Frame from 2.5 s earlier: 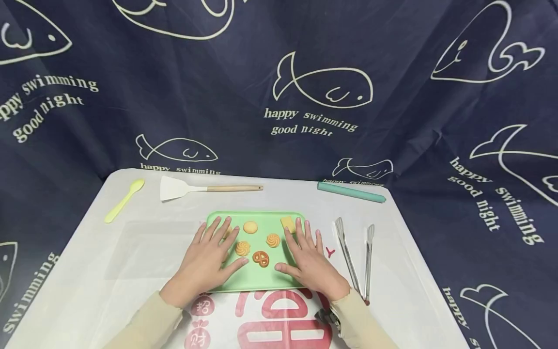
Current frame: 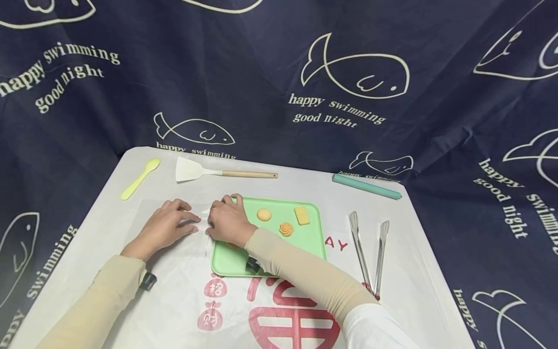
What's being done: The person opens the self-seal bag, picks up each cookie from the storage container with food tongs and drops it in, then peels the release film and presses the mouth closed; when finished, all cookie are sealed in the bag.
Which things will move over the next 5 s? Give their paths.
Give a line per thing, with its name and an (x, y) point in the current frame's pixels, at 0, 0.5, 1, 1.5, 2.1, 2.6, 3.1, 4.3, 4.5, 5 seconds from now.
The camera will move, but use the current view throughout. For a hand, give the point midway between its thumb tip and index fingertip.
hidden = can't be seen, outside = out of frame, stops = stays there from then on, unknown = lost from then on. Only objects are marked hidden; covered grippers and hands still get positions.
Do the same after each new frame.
clear plastic self-seal bag: (177, 231) (180, 229) (180, 229) (193, 225) (198, 233) stops
left hand: (201, 225) (195, 215) (195, 213) (193, 212) (205, 220) stops
right hand: (212, 230) (212, 230) (229, 214) (368, 234) (377, 247) (377, 252) (375, 254) (375, 258) (373, 258) (370, 257)

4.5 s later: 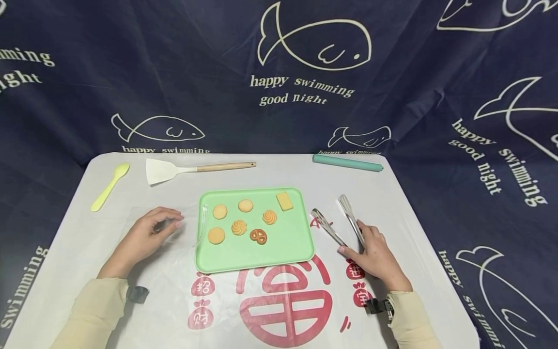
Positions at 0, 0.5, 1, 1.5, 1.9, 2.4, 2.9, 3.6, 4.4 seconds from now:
metal food tongs: (347, 235) (346, 232) (346, 225) (342, 224) (335, 221) (306, 216) stops
right hand: (356, 236) (354, 236) (355, 230) (352, 229) (344, 224) (318, 221) stops

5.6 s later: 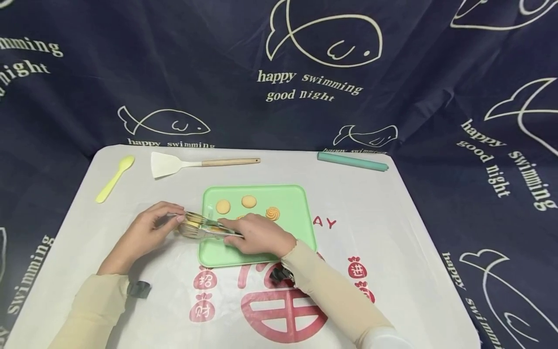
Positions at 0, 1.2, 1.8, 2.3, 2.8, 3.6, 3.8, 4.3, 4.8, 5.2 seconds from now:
metal food tongs: (214, 228) (296, 221) (303, 220) (311, 216) (308, 218) (308, 217) (309, 216) (307, 212) stops
round swirl cookie: (273, 213) (273, 213) (279, 208) (285, 202) (285, 203) (285, 202) (288, 199) stops
right hand: (225, 233) (308, 227) (316, 226) (323, 221) (320, 224) (320, 224) (320, 221) (319, 217) (315, 215) (315, 213)

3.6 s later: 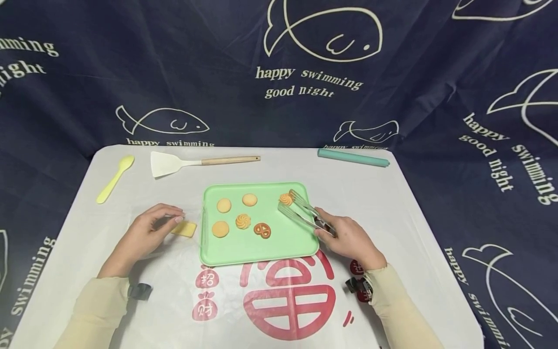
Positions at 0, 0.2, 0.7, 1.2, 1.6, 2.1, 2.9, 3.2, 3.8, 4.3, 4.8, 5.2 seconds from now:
metal food tongs: (309, 214) (310, 213) (307, 210) (304, 208) (306, 206) (305, 207) (293, 208) (270, 211) (229, 222) (239, 225) (235, 224) (243, 225)
round swirl cookie: (286, 200) (288, 197) (287, 195) (284, 194) (286, 193) (285, 193) (273, 194) (247, 199) (209, 221) (210, 223) (210, 221) (216, 219)
right hand: (321, 221) (321, 218) (320, 215) (316, 212) (316, 210) (315, 211) (304, 212) (281, 213) (245, 227) (254, 230) (248, 229) (255, 228)

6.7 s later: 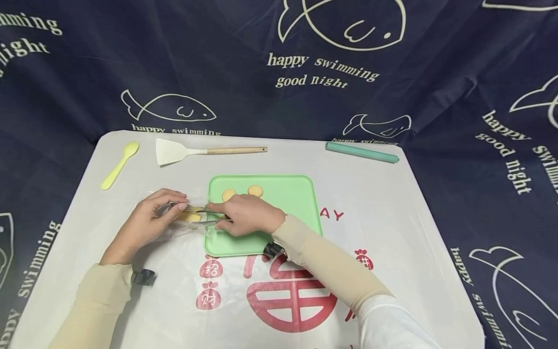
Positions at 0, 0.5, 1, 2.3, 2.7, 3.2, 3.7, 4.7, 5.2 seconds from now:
metal food tongs: (202, 215) (251, 212) (298, 222) (300, 212) (298, 212) (300, 209) (298, 210) (298, 211) (295, 214)
brown pretzel-shaped cookie: (268, 222) (268, 222) (268, 222) (270, 206) (271, 206) (271, 203) (271, 204) (270, 204) (267, 209)
right hand: (215, 218) (266, 217) (311, 223) (314, 216) (313, 217) (315, 214) (312, 215) (313, 215) (309, 219)

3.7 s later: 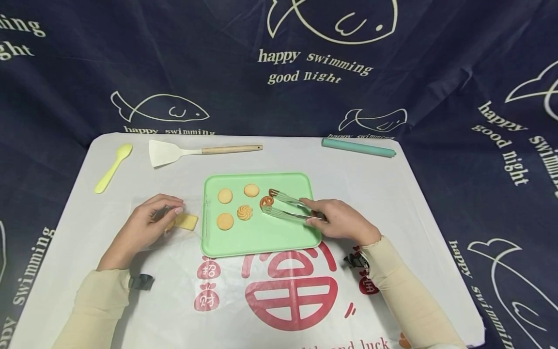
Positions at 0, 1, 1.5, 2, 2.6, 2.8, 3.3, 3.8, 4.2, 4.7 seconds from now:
metal food tongs: (294, 208) (293, 209) (291, 213) (288, 213) (281, 211) (264, 212) (226, 218) (205, 217) (195, 217) (201, 216)
brown pretzel-shaped cookie: (267, 203) (266, 203) (262, 208) (260, 207) (252, 205) (235, 207) (194, 217) (175, 216) (171, 224) (166, 234)
right hand: (308, 212) (309, 213) (305, 217) (303, 217) (296, 216) (281, 217) (242, 220) (221, 218) (211, 215) (221, 217)

